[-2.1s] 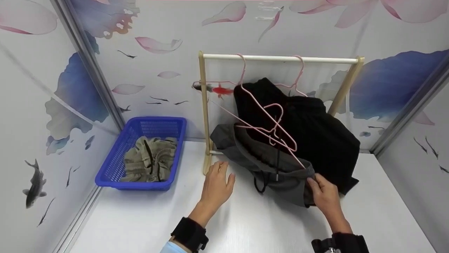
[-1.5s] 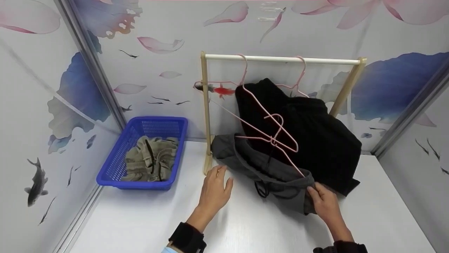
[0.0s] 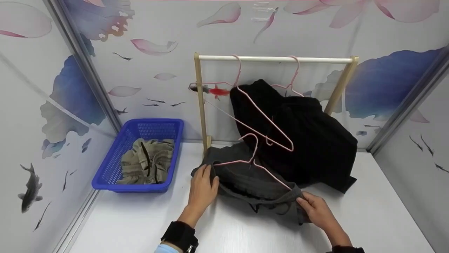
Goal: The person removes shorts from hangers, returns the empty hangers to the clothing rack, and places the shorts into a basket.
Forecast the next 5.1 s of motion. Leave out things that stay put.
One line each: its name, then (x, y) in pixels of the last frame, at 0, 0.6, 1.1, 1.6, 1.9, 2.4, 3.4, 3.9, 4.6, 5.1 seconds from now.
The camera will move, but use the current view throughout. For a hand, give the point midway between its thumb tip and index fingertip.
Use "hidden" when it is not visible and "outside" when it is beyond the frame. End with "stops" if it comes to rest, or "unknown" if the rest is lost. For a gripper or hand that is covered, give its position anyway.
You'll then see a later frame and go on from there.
dark gray shorts: (251, 184) (252, 184) (254, 184) (251, 188) (250, 190) (248, 192) (247, 195) (247, 193) (245, 192) (243, 192)
pink wire hanger: (250, 171) (250, 169) (253, 167) (256, 177) (255, 181) (260, 188) (263, 192) (263, 189) stops
left hand: (217, 171) (213, 163) (213, 161) (218, 169) (219, 174) (223, 178) (227, 180) (221, 177) (210, 171) (202, 169)
right hand: (301, 201) (304, 198) (305, 193) (301, 190) (298, 189) (282, 192) (287, 199) stops

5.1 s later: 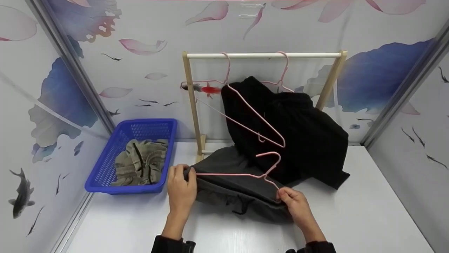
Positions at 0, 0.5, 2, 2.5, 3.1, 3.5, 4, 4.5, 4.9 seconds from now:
pink wire hanger: (255, 185) (256, 184) (257, 182) (260, 177) (261, 177) (260, 178) (260, 179) (262, 177) (265, 176)
left hand: (195, 168) (190, 166) (179, 164) (187, 161) (203, 166) (204, 174) (199, 171) (199, 174) (203, 177)
right hand: (281, 193) (280, 193) (281, 192) (284, 188) (286, 187) (284, 187) (285, 189) (287, 187) (289, 186)

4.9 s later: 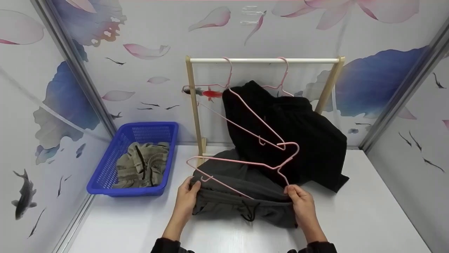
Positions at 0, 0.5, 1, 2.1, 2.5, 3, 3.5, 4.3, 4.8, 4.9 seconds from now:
pink wire hanger: (265, 179) (262, 176) (263, 175) (258, 175) (252, 177) (248, 181) (244, 182) (244, 186) stops
left hand: (204, 179) (215, 179) (219, 183) (247, 163) (252, 166) (250, 171) (247, 172) (247, 175) stops
right hand: (289, 189) (287, 188) (287, 187) (283, 186) (278, 185) (275, 187) (282, 194) (288, 201) stops

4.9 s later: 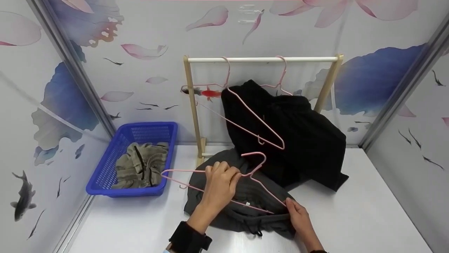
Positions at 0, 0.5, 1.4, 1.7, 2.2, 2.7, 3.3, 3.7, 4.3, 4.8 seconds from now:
pink wire hanger: (241, 185) (238, 184) (227, 177) (226, 175) (230, 170) (235, 165) (243, 155) (251, 144) (257, 127) (260, 119)
left hand: (245, 175) (241, 173) (230, 166) (228, 164) (230, 159) (236, 154) (226, 149) (221, 152) (217, 154) (215, 154)
right hand: (288, 200) (289, 198) (290, 196) (289, 196) (287, 191) (295, 191) (303, 187) (308, 182) (312, 173) (313, 168)

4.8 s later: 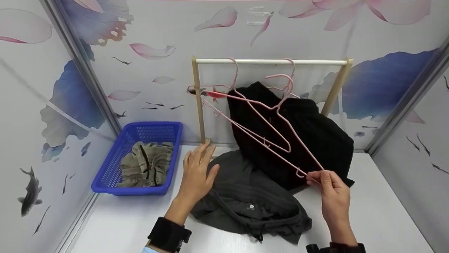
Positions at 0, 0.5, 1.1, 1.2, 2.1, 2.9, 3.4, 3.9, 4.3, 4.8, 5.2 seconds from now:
pink wire hanger: (267, 122) (266, 113) (253, 102) (250, 102) (233, 108) stops
left hand: (221, 155) (219, 156) (218, 156) (218, 156) (219, 159) (229, 168) (240, 180) (251, 192) (259, 202) (261, 205) (263, 201)
right hand: (320, 172) (318, 164) (307, 151) (304, 148) (281, 140) (279, 147) (286, 156) (293, 167) (294, 177) (294, 184) (294, 186)

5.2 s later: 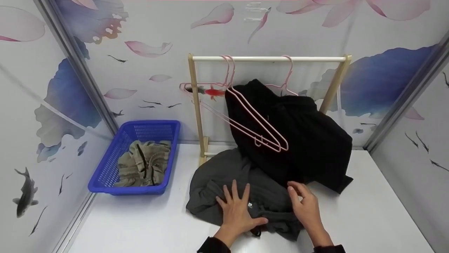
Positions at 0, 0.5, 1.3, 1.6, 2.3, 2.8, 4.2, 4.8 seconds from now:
dark gray shorts: (246, 196) (245, 195) (240, 194) (239, 197) (233, 203) (229, 201) (206, 173) (182, 151)
left hand: (261, 200) (262, 198) (255, 195) (247, 199) (241, 203) (232, 198) (193, 162) (167, 145)
right hand: (292, 185) (292, 187) (287, 187) (284, 188) (279, 192) (277, 193) (261, 193) (259, 194)

